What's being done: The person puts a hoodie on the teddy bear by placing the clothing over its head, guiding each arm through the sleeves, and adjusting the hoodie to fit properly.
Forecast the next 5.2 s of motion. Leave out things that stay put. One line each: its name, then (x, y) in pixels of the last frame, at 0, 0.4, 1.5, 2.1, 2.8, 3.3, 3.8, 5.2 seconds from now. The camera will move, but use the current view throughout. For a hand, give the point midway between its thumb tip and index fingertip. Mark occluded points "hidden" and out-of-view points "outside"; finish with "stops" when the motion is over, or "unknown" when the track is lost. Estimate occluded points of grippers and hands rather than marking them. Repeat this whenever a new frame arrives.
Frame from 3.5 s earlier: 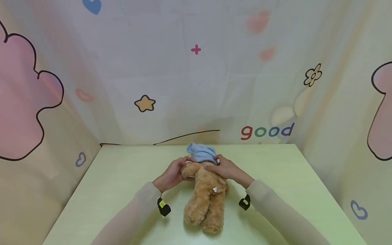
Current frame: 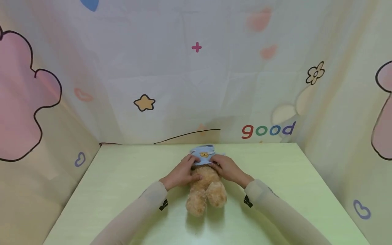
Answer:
small light blue hoodie: (203, 155) (202, 155) (203, 152) (203, 153) (204, 155) (206, 158) (205, 160) (206, 163)
left hand: (204, 165) (202, 162) (204, 151) (203, 154) (202, 158) (203, 156) (201, 158) (199, 173)
right hand: (211, 161) (209, 160) (207, 151) (207, 152) (207, 155) (211, 156) (209, 157) (217, 170)

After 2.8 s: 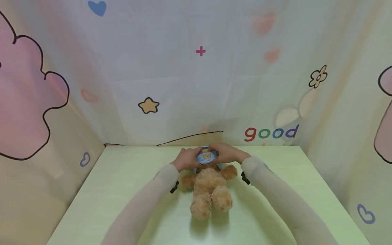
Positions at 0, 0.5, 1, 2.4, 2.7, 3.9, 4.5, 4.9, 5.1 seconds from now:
brown teddy bear: (209, 180) (209, 179) (207, 179) (209, 181) (208, 180) (210, 180) (203, 181) (195, 180) (200, 178)
small light blue hoodie: (206, 157) (209, 160) (208, 162) (209, 165) (208, 167) (208, 164) (207, 152) stops
left hand: (205, 159) (205, 158) (204, 160) (202, 174) (200, 175) (194, 163) (196, 160) (196, 154) (197, 153)
right hand: (210, 157) (214, 158) (212, 159) (219, 172) (220, 172) (219, 165) (212, 168) (212, 168) (219, 153)

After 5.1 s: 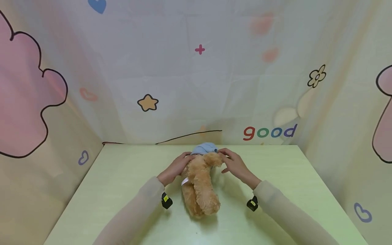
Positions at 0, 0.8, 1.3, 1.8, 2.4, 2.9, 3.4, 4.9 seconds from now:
brown teddy bear: (198, 177) (207, 181) (203, 180) (204, 187) (206, 185) (208, 189) (210, 194) (214, 187)
small light blue hoodie: (205, 148) (209, 152) (206, 153) (206, 163) (206, 162) (206, 164) (207, 169) (209, 165)
left hand: (196, 152) (203, 161) (202, 159) (200, 173) (203, 155) (202, 158) unknown
right hand: (218, 152) (215, 160) (211, 163) (214, 176) (213, 152) (213, 155) (214, 160) (217, 158)

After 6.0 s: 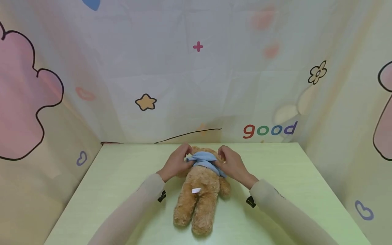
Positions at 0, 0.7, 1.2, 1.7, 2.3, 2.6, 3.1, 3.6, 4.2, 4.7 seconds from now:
brown teddy bear: (202, 182) (200, 186) (201, 187) (202, 184) (202, 177) (204, 176) (202, 175) (202, 173) (207, 174) (208, 177)
small light blue hoodie: (205, 162) (202, 169) (203, 172) (203, 169) (201, 159) (203, 158) (210, 151) (202, 157) (206, 160) (208, 163)
left hand: (197, 157) (196, 177) (195, 176) (196, 178) (187, 158) (190, 165) (197, 157) (196, 163) (197, 164) (196, 167)
right hand: (216, 158) (209, 179) (209, 178) (213, 177) (212, 167) (208, 164) (209, 157) (214, 160) (218, 166) (220, 171)

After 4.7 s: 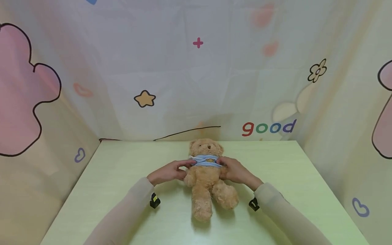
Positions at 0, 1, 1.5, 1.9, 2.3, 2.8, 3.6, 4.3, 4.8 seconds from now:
left hand: (194, 165) (189, 172) (198, 167) (195, 168) (193, 163) (195, 164) (197, 161) (199, 158) (199, 157)

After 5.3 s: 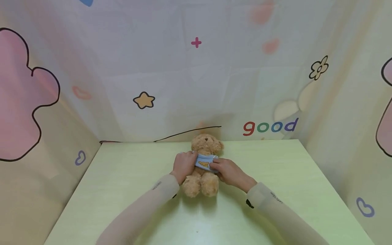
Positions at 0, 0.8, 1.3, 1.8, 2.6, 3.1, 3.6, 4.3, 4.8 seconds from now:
brown teddy bear: (203, 170) (208, 172) (208, 172) (207, 173) (206, 172) (207, 173) (209, 174) stops
left hand: (197, 155) (200, 162) (201, 164) (198, 168) (211, 170) (212, 172) (216, 174) stops
right hand: (215, 168) (219, 158) (221, 160) (221, 166) (228, 155) (226, 156) (225, 160) stops

